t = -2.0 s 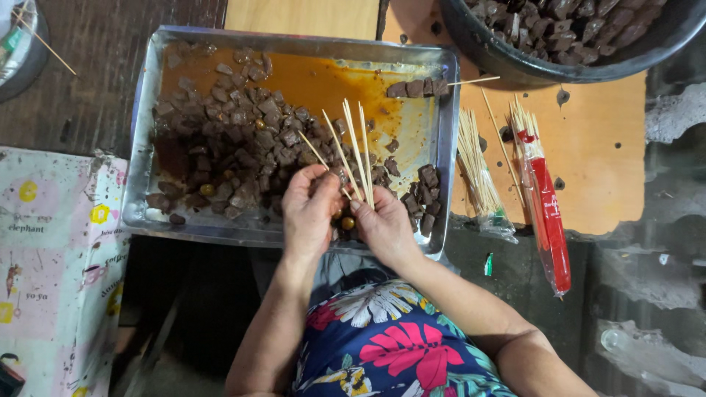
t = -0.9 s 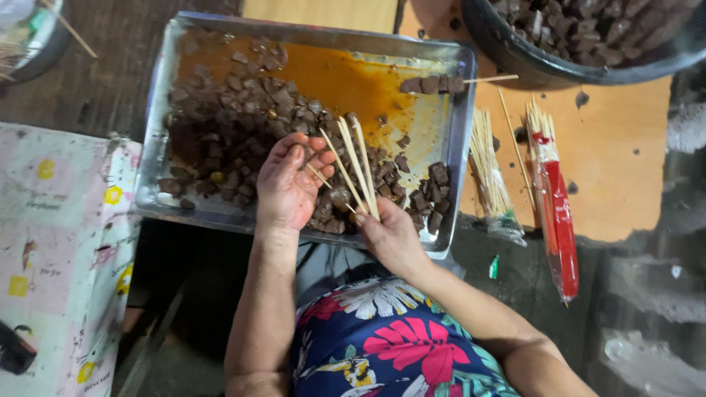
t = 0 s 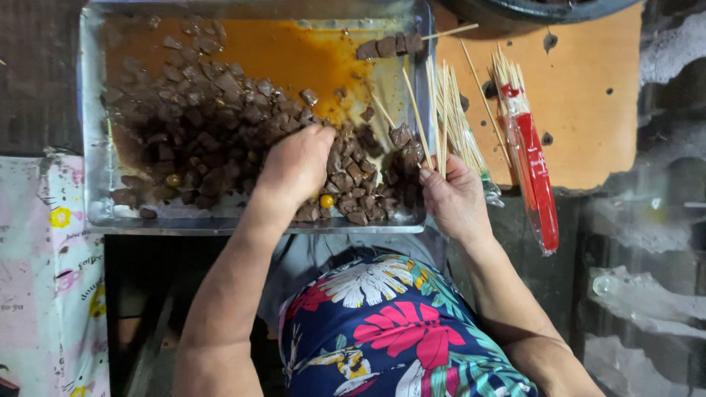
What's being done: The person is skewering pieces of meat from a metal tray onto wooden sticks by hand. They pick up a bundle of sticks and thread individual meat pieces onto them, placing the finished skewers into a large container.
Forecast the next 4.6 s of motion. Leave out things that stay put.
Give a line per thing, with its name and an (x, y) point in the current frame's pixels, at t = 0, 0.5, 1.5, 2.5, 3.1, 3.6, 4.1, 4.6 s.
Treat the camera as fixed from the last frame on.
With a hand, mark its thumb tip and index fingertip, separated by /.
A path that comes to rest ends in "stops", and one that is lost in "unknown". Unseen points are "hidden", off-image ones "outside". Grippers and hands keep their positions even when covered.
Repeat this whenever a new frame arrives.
bundle of wooden sticks: (432, 121) (406, 136) (376, 156) (351, 159) (382, 143) (356, 151) (368, 139) (352, 146)
wooden meat skewer: (399, 135) (376, 154) (350, 178) (326, 183) (347, 159) (326, 172) (337, 157) (323, 168)
left hand: (318, 151)/(329, 141) (319, 160)/(328, 156) (283, 126)/(292, 119) (301, 155)/(305, 147) (239, 132)/(261, 112) (242, 139)/(240, 128) (232, 140)/(234, 127) (264, 142)/(264, 121)
right hand: (424, 171)/(424, 172) (405, 186)/(403, 186) (383, 205)/(380, 202) (354, 206)/(352, 206) (381, 192)/(381, 193) (365, 200)/(363, 199) (370, 188)/(368, 188) (360, 197)/(358, 195)

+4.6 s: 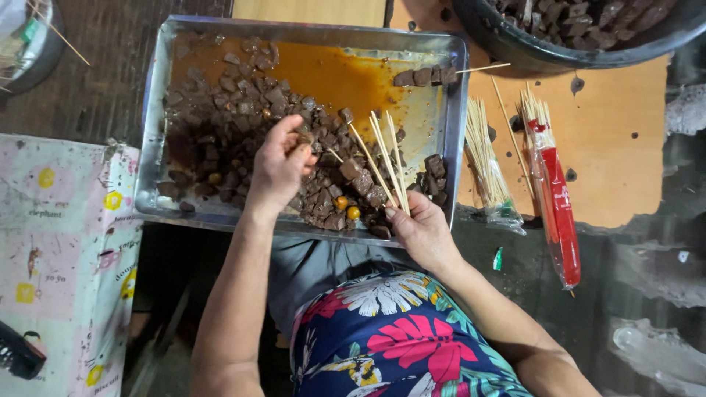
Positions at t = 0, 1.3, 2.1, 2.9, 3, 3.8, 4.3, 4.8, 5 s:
bundle of wooden sticks: (387, 162) (366, 167) (421, 149) (492, 87) (496, 124) (488, 160) (423, 166) (398, 169) (390, 166)
wooden meat skewer: (360, 179) (342, 186) (394, 167) (425, 92) stops
wooden meat skewer: hidden hidden hidden hidden hidden hidden (384, 172) (365, 180) (359, 180)
left hand: (306, 149)/(309, 130) (305, 150)/(313, 140) (278, 169)/(270, 152) (335, 173)/(331, 156) (368, 182)/(370, 165) (422, 174)/(431, 171) (351, 130)/(353, 121) (320, 132)/(323, 123) (324, 136)/(324, 125)
right hand: (389, 211)/(387, 208) (369, 215)/(367, 213) (432, 192)/(434, 193) (497, 138)/(495, 132) (493, 167)/(490, 167) (478, 205)/(473, 204) (420, 214)/(416, 213) (397, 217)/(396, 216) (387, 214)/(386, 212)

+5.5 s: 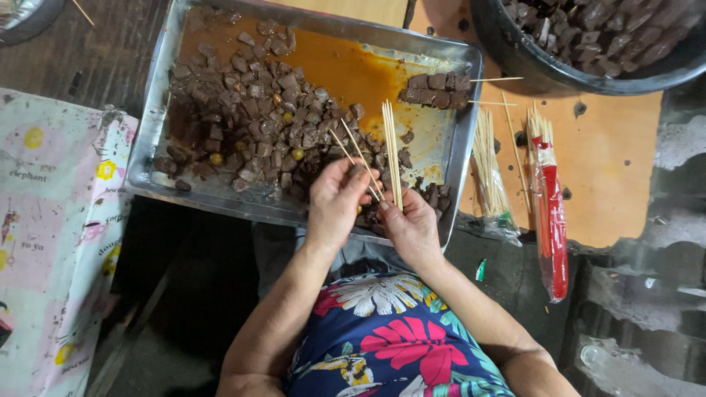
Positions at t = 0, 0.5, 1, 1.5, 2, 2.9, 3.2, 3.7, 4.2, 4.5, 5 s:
bundle of wooden sticks: (393, 154) (383, 154) (381, 139) (364, 160) (359, 158) (377, 140) (390, 143) (391, 145) (368, 155) stops
wooden meat skewer: (355, 165) (351, 175) (350, 164) (334, 182) (332, 184) (344, 162) (357, 165) (357, 164) (339, 181) stops
left hand: (363, 171)/(365, 161) (264, 133)/(265, 116) (270, 122)/(268, 108) (278, 129)/(279, 117) (291, 136)/(294, 127) (309, 143)/(312, 139) (290, 93)/(305, 79) (283, 107)/(281, 90) (283, 117)/(289, 114) (290, 124)/(297, 122) (318, 148)/(324, 144)
right hand: (384, 202)/(383, 202) (384, 206)/(382, 203) (383, 196)/(381, 199) (367, 210)/(366, 208) (360, 209)/(359, 208) (368, 191)/(369, 189) (383, 189)/(383, 189) (384, 194)/(384, 192) (366, 205)/(365, 204) (362, 205)/(361, 201) (361, 206)/(362, 208)

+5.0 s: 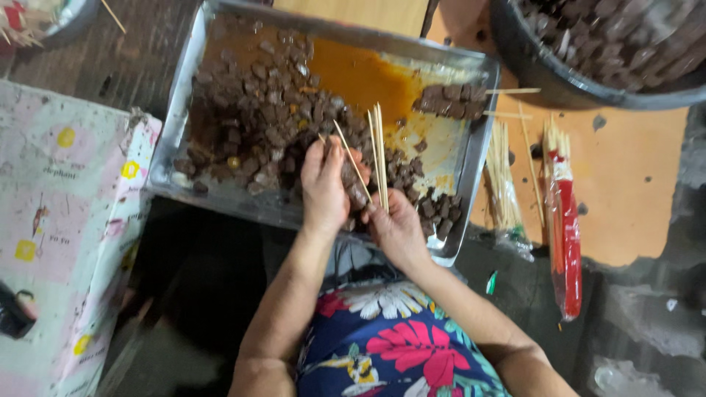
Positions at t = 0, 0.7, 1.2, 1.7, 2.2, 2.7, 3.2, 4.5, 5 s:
bundle of wooden sticks: (379, 158) (371, 165) (396, 149) (392, 156) (371, 160) (364, 167) (353, 171) (463, 103) (515, 162)
wooden meat skewer: (351, 181) (350, 170) (370, 154) (369, 165) (347, 171) (342, 178) (341, 185) (446, 123) (449, 117)
left hand: (333, 148)/(339, 145) (330, 140)/(343, 139) (275, 105)/(268, 95) (287, 116)/(276, 96) (274, 106)/(282, 110) (292, 117)/(293, 118) (312, 134)/(310, 136) (335, 159)/(329, 146) (358, 134)/(364, 121)
right hand: (372, 206)/(372, 209) (371, 207)/(368, 210) (394, 197)/(391, 202) (392, 199)/(391, 205) (379, 204)/(374, 207) (373, 209)/(366, 209) (365, 212)/(362, 215) (503, 121)/(499, 115) (517, 204)/(515, 198)

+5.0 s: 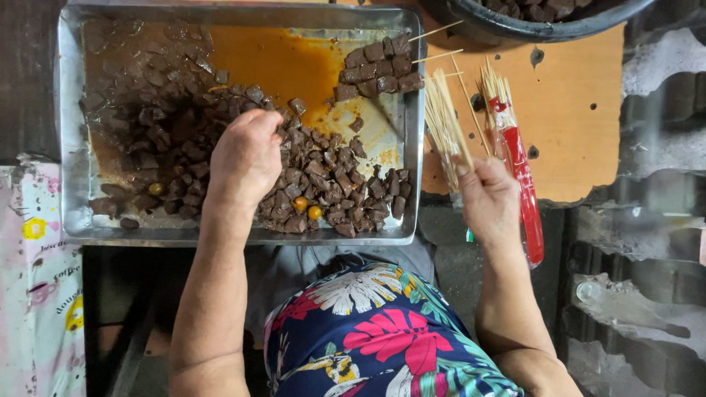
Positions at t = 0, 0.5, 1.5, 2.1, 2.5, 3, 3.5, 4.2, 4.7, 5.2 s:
bundle of wooden sticks: (448, 124) (371, 139) (313, 164) (335, 157) (330, 162) (303, 172) (300, 173) (302, 166) (318, 157) (321, 154)
wooden meat skewer: hidden hidden (301, 186) (316, 174) (313, 179) (287, 192) (286, 192) (281, 180) (293, 174) (292, 177)
left hand: (276, 133)/(278, 117) (272, 106)/(266, 103) (259, 153)/(262, 146) (214, 173)/(197, 155) (250, 162)/(243, 147) (213, 149)/(217, 143) (213, 153)/(212, 152) (274, 175)/(278, 168) (228, 149)/(227, 127) (239, 173)/(232, 156)
right hand: (459, 167)/(456, 161) (389, 190)/(381, 188) (331, 213)/(323, 207) (351, 203)/(344, 200) (348, 209)/(343, 207) (327, 217)/(318, 212) (324, 217)/(317, 213) (319, 212)/(313, 210) (337, 206)/(330, 197) (336, 206)/(331, 196)

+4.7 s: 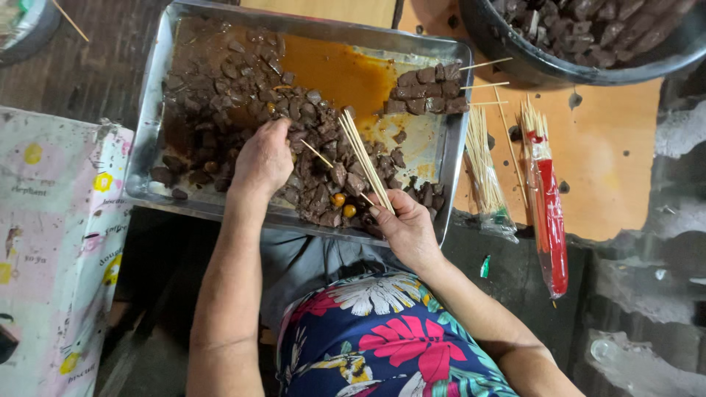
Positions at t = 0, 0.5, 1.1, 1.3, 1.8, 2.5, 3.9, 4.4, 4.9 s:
bundle of wooden sticks: (365, 161) (368, 159) (399, 149) (406, 147) (400, 150) (363, 168) (355, 170) (361, 167) (399, 153)
wooden meat skewer: (340, 173) (338, 176) (362, 162) (369, 159) (363, 164) (332, 188) (326, 195) (325, 188) (360, 170)
left hand: (283, 141)/(287, 121) (290, 165)/(287, 147) (300, 158)/(288, 158) (272, 144)/(271, 140) (282, 199)/(290, 170) (274, 184)/(276, 176) (289, 172)/(287, 164) (259, 175)/(256, 161) (274, 184)/(289, 163)
right hand: (375, 210)/(370, 200) (374, 210)/(371, 200) (392, 199)/(388, 192) (399, 197)/(395, 190) (394, 200)/(390, 194) (371, 216)/(364, 213) (363, 215)/(358, 213) (369, 213)/(363, 211) (396, 202)/(392, 198)

